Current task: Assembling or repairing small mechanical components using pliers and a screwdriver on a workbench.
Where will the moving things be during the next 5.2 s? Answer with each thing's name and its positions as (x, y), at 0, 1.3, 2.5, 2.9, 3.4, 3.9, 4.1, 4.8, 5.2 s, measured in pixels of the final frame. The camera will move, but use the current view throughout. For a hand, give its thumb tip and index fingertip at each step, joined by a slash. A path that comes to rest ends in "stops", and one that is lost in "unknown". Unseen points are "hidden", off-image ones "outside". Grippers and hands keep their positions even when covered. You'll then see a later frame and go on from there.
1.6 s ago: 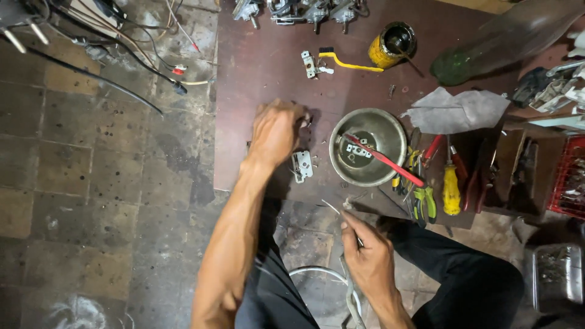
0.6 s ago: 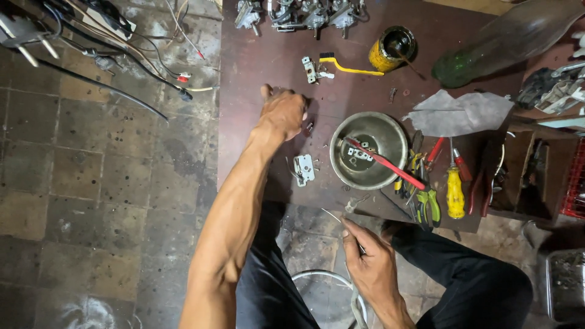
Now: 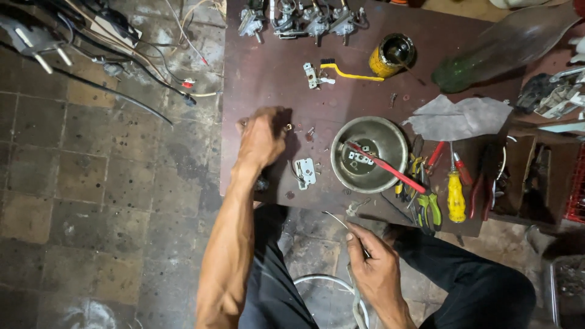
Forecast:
thin bent metal tube: (337, 219) (323, 173) (319, 172) (318, 170) (326, 178) (324, 178) (326, 178) (318, 175) (318, 175)
small brass valve core: (288, 127) (310, 153) (310, 157) (309, 158) (301, 165) (302, 165) (302, 153) (306, 155) (308, 157)
left hand: (281, 131)/(283, 111) (308, 156)/(309, 142) (305, 158)/(308, 145) (306, 160)/(307, 146) (317, 171)/(303, 158) (312, 173)/(304, 159) (307, 166)/(300, 143) stops
right hand: (350, 241)/(350, 227) (331, 188)/(325, 174) (333, 185)/(321, 178) (333, 184)/(319, 176) (335, 194)/(329, 181) (337, 200)/(336, 184) (336, 198)/(335, 182) (327, 188)/(321, 176) (326, 186)/(320, 174)

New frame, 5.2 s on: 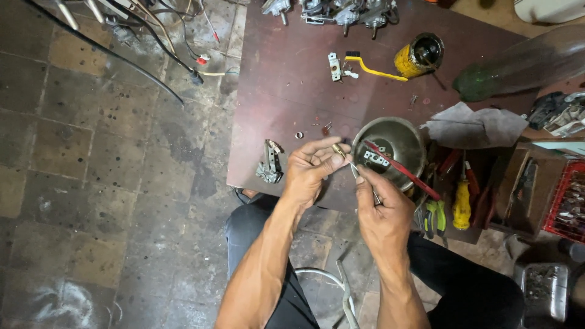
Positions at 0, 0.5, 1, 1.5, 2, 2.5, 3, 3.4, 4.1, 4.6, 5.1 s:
thin bent metal tube: (355, 169) (353, 168) (352, 167) (352, 167) (363, 168) (338, 151) (346, 165) (321, 149) (331, 161) (357, 205) (366, 211)
small brass valve core: (339, 150) (339, 149) (335, 147) (335, 149) (328, 142) (331, 150) (340, 167) hidden hidden (332, 143) (332, 143)
left hand: (341, 159)/(335, 138) (345, 161)/(337, 137) (340, 157)/(330, 135) (341, 159)/(331, 136) (335, 152)/(320, 128) (335, 161)/(329, 142) (249, 119)/(291, 116) (226, 123)/(277, 110) (242, 112)/(286, 109) (288, 114)/(298, 109) (312, 110)/(318, 111)
right hand: (361, 181)/(357, 168) (355, 176)/(353, 165) (352, 176)/(353, 165) (358, 180)/(358, 168) (367, 187)/(370, 177) (333, 170)/(335, 158) (336, 178)/(343, 173) (326, 164)/(333, 162) (329, 169)/(336, 157) (353, 216)/(360, 202) (363, 223)/(365, 213)

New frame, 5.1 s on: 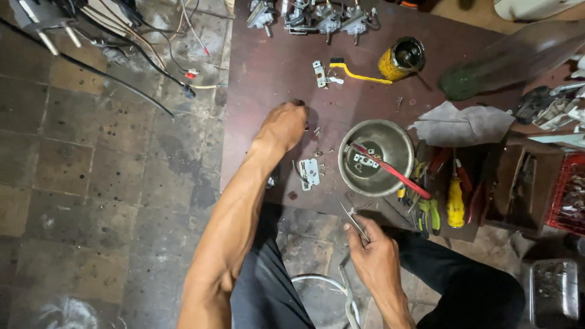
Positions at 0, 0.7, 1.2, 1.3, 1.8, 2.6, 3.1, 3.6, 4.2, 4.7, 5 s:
thin bent metal tube: (353, 220) (361, 223) (355, 225) (354, 225) (355, 226) (357, 222) (333, 212) (326, 178) (334, 182) stops
metal gas valve body: (270, 181) (270, 181) (270, 181) (270, 181) (270, 181) (270, 181) (255, 158) (259, 161) (261, 171) (280, 209) (265, 209)
left hand: (296, 123)/(303, 123) (291, 133)/(304, 112) (290, 123)/(302, 111) (294, 125)/(304, 112) (294, 126)/(303, 116) (284, 125)/(292, 115) (268, 166)/(242, 164) (244, 162)/(249, 156) (236, 176)/(250, 170) (268, 218)/(279, 214) (259, 224)/(271, 214)
right hand: (350, 232)/(353, 222) (356, 235)/(360, 223) (353, 239)/(356, 226) (353, 239)/(355, 227) (353, 239)/(355, 226) (360, 236)/(358, 229) (338, 232)/(340, 222) (325, 195)/(334, 189) (329, 208)/(332, 201) (379, 254)/(382, 249) (315, 320)/(321, 317)

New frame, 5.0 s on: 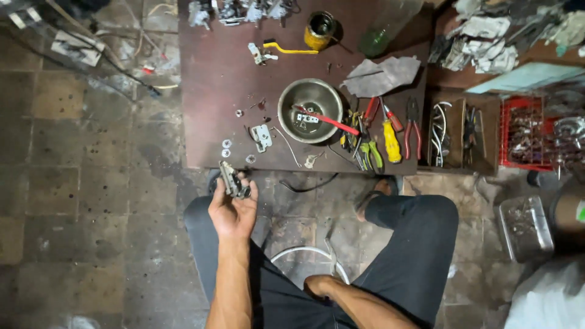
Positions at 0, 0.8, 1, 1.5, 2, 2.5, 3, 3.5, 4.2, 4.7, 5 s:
metal gas valve body: (233, 181) (224, 151) (220, 161) (252, 199) (266, 199) (256, 200) (272, 181) (269, 188) (243, 207) (251, 216) (249, 214)
long red-handled screwdriver: (367, 115) (367, 115) (367, 115) (367, 115) (376, 120) (406, 120) (411, 158) (326, 234) (294, 247) (296, 252) (301, 260)
blue stool with metal ring frame: (308, 272) (306, 256) (306, 252) (314, 255) (314, 255) (314, 255) (314, 255) (314, 255) (314, 255) (314, 255) hidden
left hand: (220, 180)/(230, 171) (212, 158)/(218, 158) (208, 164)/(217, 162) (236, 197)/(246, 189) (249, 196)/(261, 188) (246, 193)/(254, 187) (263, 176)/(272, 168) (264, 188)/(264, 175) (209, 191)/(239, 196) (224, 193)/(245, 199) (220, 196)/(244, 199)

